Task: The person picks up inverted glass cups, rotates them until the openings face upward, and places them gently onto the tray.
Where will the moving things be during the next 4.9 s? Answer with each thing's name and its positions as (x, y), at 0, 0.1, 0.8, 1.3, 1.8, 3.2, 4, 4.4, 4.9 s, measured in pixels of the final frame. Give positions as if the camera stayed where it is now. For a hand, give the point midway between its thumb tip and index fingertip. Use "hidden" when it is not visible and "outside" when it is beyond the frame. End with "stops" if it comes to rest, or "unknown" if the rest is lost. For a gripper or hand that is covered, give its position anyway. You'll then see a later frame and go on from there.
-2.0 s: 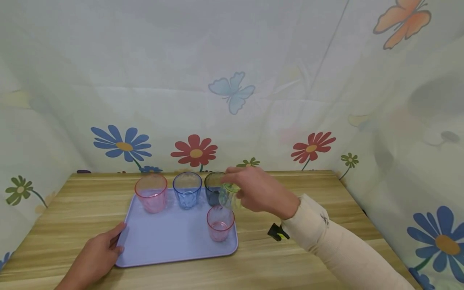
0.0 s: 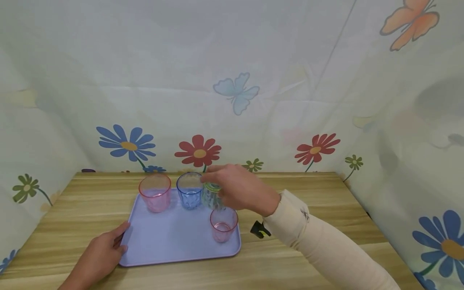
green transparent glass cup: (212, 196) (212, 196) (203, 198) (197, 199) (191, 201) (183, 201) (180, 197) (177, 195) (178, 193)
left hand: (127, 231) (127, 231) (127, 230) (128, 230) (132, 229) (170, 211) (172, 198) (172, 196) (170, 193)
right hand: (207, 186) (206, 186) (198, 188) (192, 190) (189, 192) (180, 192) (181, 187) (182, 186) (187, 188)

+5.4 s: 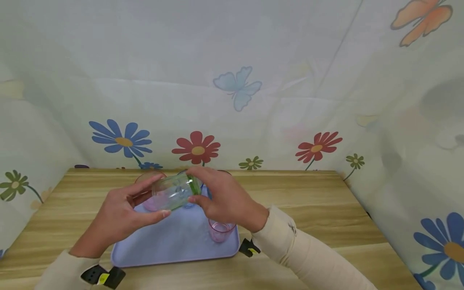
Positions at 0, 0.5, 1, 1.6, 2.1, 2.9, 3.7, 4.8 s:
green transparent glass cup: (174, 193) (178, 191) (175, 195) (180, 192) (185, 184) (181, 188) (186, 189) (184, 198)
left hand: (164, 191) (168, 189) (179, 190) (177, 186) (170, 177) (173, 177) (178, 181) (179, 190)
right hand: (184, 186) (185, 188) (171, 197) (171, 194) (178, 181) (183, 180) (187, 183) (186, 191)

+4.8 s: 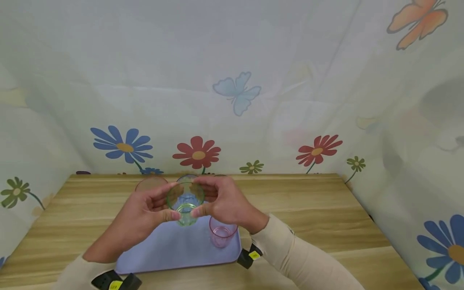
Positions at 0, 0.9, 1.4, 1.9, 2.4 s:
green transparent glass cup: (185, 202) (187, 209) (188, 216) (190, 217) (191, 218)
left hand: (180, 195) (181, 203) (182, 210) stops
right hand: (187, 195) (189, 204) (189, 210) (192, 212) (193, 212)

